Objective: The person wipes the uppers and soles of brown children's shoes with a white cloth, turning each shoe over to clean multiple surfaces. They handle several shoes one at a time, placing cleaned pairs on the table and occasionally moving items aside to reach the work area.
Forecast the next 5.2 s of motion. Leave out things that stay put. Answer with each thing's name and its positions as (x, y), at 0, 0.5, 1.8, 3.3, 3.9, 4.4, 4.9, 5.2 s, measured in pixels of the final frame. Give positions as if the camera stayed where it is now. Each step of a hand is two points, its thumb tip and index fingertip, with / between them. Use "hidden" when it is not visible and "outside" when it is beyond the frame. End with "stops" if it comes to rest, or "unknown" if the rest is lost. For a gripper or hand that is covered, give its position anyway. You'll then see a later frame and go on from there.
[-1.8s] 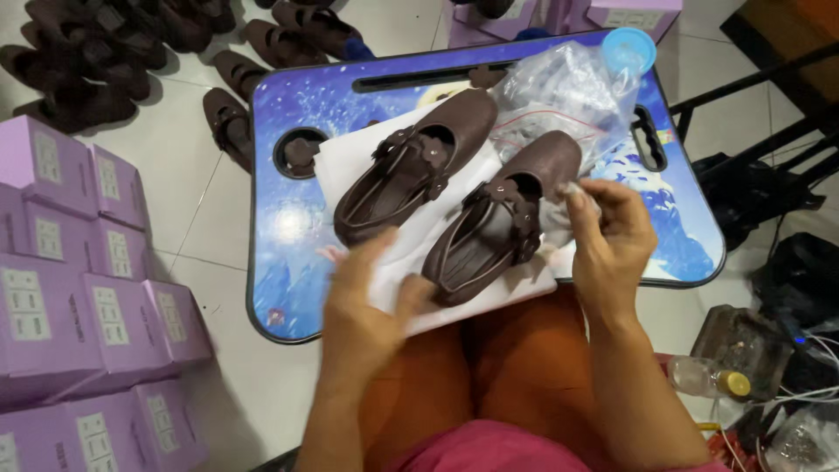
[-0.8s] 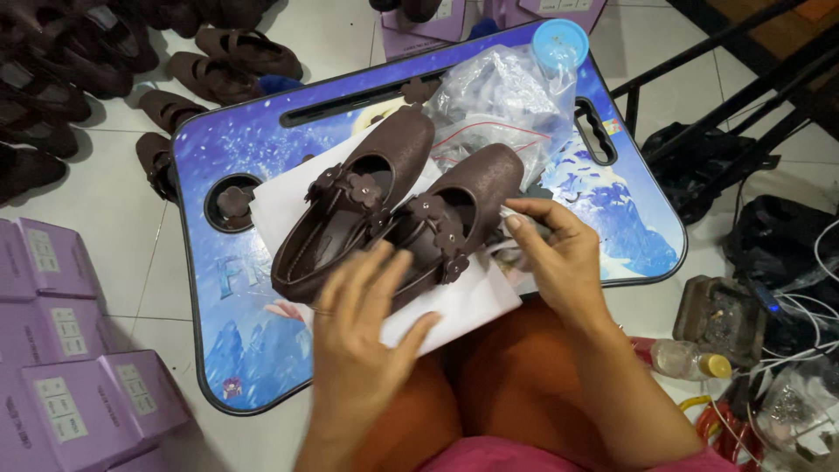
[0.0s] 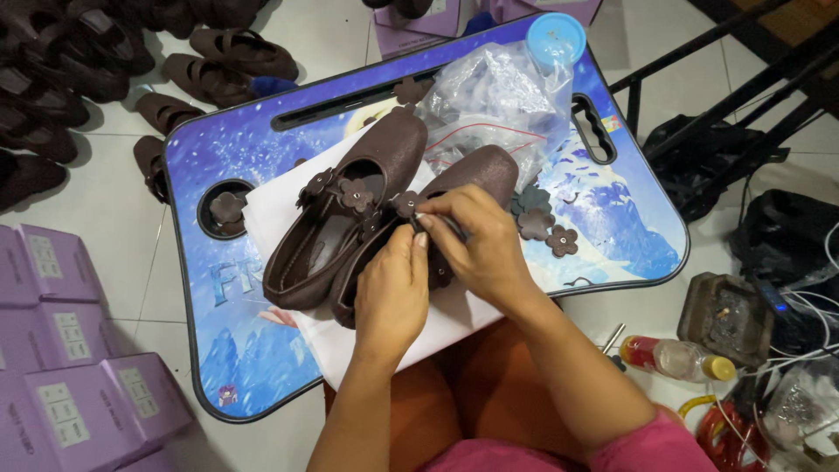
brown flower-strap shoe (left foot): (346, 205) (346, 205) (365, 188) (379, 210) (382, 214) (393, 230) (395, 236) (390, 220)
small white cloth: (421, 220) (468, 258) (479, 258) (413, 262) (441, 262) (475, 249) (451, 200) (529, 199)
left hand: (424, 234)/(418, 243) (425, 231)/(417, 249) (351, 172)/(359, 182) (388, 258)/(389, 283) (398, 265)/(390, 292) (428, 275)/(414, 298) (432, 282)/(418, 296) (414, 264)/(402, 282)
right hand: (432, 216)/(430, 204) (468, 256)/(467, 248) (483, 254)/(483, 243) (424, 257)/(430, 248) (440, 218)/(442, 206) (474, 205)/(483, 199) (461, 199)/(468, 192) (539, 146)/(549, 144)

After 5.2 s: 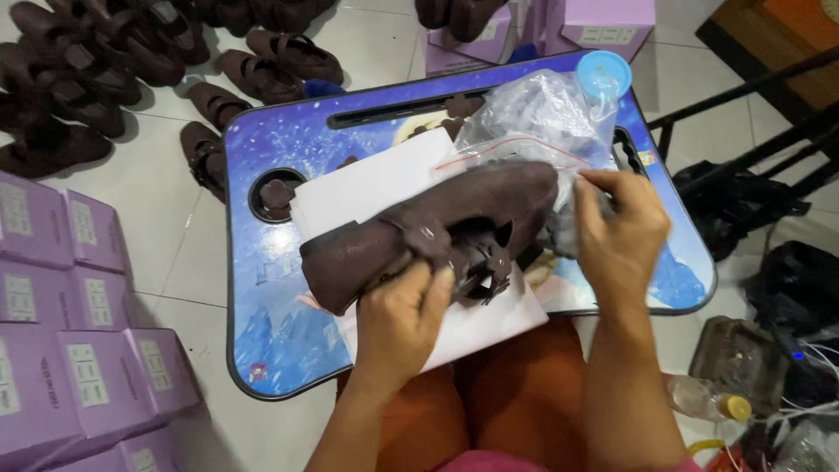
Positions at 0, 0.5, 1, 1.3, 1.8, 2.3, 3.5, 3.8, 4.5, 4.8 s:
brown flower-strap shoe (left foot): (426, 229) (393, 191) (365, 181) (381, 185) (394, 206) (388, 220) (356, 211) (357, 208) (385, 198) (438, 191)
brown flower-strap shoe (right foot): (482, 262) (482, 262) (482, 262) (482, 262) (482, 262) (482, 262) (506, 262) (704, 176) (510, 211) (531, 184)
small white cloth: (566, 223) (534, 270) (531, 255) (525, 261) (446, 267) (435, 240) (605, 242) stops
left hand: (446, 274)/(431, 290) (323, 223)/(299, 197) (314, 235)/(313, 227) (308, 271)/(326, 254) (315, 280)/(336, 265) (305, 278)/(354, 272) (268, 291)/(325, 280) (276, 292)/(331, 272) (431, 299)/(388, 308) (487, 282)/(440, 297)
right hand: (578, 175)/(587, 174) (535, 238)/(538, 229) (533, 241)/(536, 230) (531, 235)/(532, 223) (454, 232)/(454, 219) (432, 226)/(436, 217) (445, 349)/(487, 302) (824, 286)/(780, 243) (519, 332)/(543, 305) (525, 296)/(541, 280)

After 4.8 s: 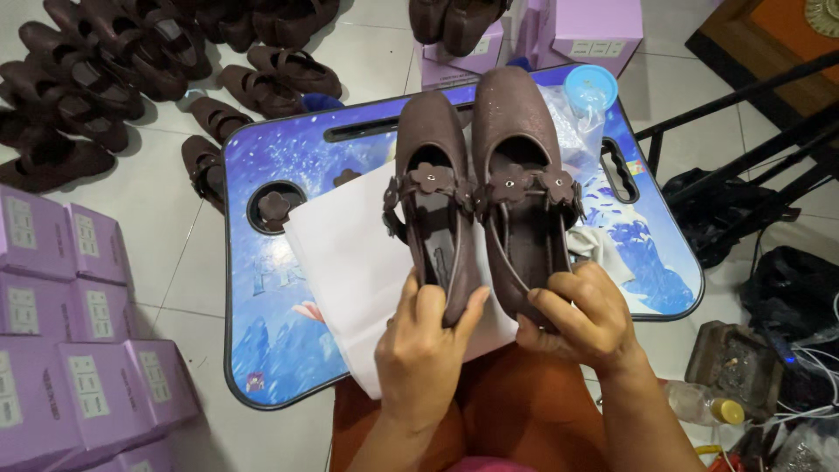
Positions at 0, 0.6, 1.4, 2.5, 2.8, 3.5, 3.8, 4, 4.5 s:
brown flower-strap shoe (left foot): (434, 203) (447, 207) (526, 201) (501, 218) (498, 218) (391, 285) (396, 281) (396, 280) (380, 282)
brown flower-strap shoe (right foot): (522, 197) (525, 184) (599, 135) (558, 169) (552, 171) (464, 236) (462, 237) (464, 239) (458, 244)
left hand: (483, 293)/(437, 308) (482, 337)/(435, 259) (449, 309)/(407, 256) (441, 315)/(422, 279) (441, 314)/(424, 280) (354, 286)/(332, 254) (344, 277)/(324, 249) (339, 272)/(326, 240) (372, 287)/(352, 255)
right hand: (521, 306)/(535, 290) (459, 325)/(488, 247) (688, 232)/(639, 194) (644, 242)/(595, 214) (638, 249)/(596, 219) (450, 399)/(460, 300) (480, 380)/(449, 312) (469, 395)/(452, 314) (442, 427)/(417, 337)

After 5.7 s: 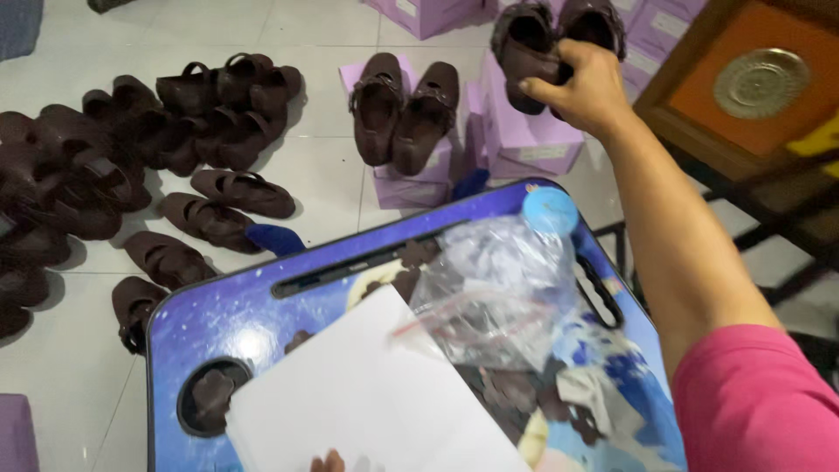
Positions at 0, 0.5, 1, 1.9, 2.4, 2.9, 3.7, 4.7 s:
brown flower-strap shoe (left foot): (527, 52) (511, 107) (515, 140) stops
brown flower-strap shoe (right foot): (590, 29) (565, 94) (554, 99) (564, 198) stops
stack of white paper sheets: (374, 413) (374, 413) (374, 413) (365, 453) outside outside (356, 448) outside
clear plastic zip bag: (496, 291) (496, 291) (496, 291) (496, 291) (496, 291) (496, 291) (496, 291) (420, 280)
blue Frozen lap table: (413, 380) (413, 380) (413, 380) (413, 380) (406, 377) (416, 375) (444, 417) (444, 417)
right hand: (519, 87)/(548, 69) (535, 168)/(530, 114) (565, 154)/(547, 92) (609, 360)/(609, 318) (633, 376)/(629, 354) outside (384, 324)/(368, 272) (486, 302)/(469, 294)

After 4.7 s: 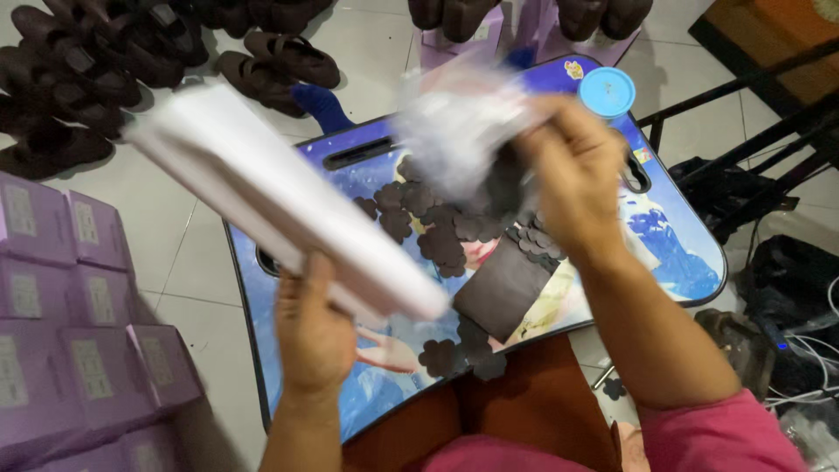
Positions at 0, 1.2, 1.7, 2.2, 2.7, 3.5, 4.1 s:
stack of white paper sheets: (288, 203) (323, 145) (284, 188) (282, 188) (473, 225) (459, 262) (147, 371)
clear plastic zip bag: (461, 121) (413, 130) (331, 152) (325, 149) (582, 249) (476, 288) (266, 430)
small bunch of leather flower cutouts: (464, 354) (464, 354) (447, 349) (480, 316) hidden hidden (494, 305)
brown rectangular leather piece: (502, 291) (502, 291) (502, 291) (528, 232) hidden hidden (529, 246)
left hand: (313, 261)/(325, 234) (349, 201)/(299, 182) (283, 209)/(298, 189) (283, 209)/(298, 187) (483, 272)/(452, 216) (445, 330)/(428, 288) (221, 393)/(176, 390)
right hand: (521, 137)/(507, 128) (503, 247)/(517, 199) (455, 389)/(420, 364) (455, 313)/(439, 257) (552, 273)/(570, 243) (530, 303)/(541, 284) (524, 326)/(536, 286)

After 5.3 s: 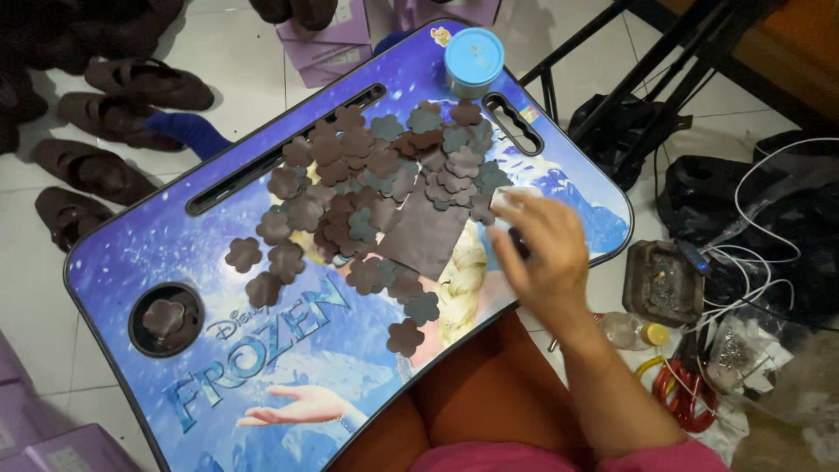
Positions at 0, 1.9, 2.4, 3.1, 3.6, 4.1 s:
small white cloth: (509, 205) (623, 223) (510, 86) (473, 248) (499, 262) (475, 249)
left hand: (257, 385)/(211, 420) (258, 394)/(227, 418) (332, 204)/(331, 181) (477, 266)/(472, 238) (491, 287)/(493, 266) (468, 257)/(473, 241)
right hand: (489, 236)/(495, 210) (635, 203)/(626, 198) (517, 77)/(513, 69) (485, 268)/(483, 236) (497, 283)/(493, 255) (475, 275)/(485, 251)

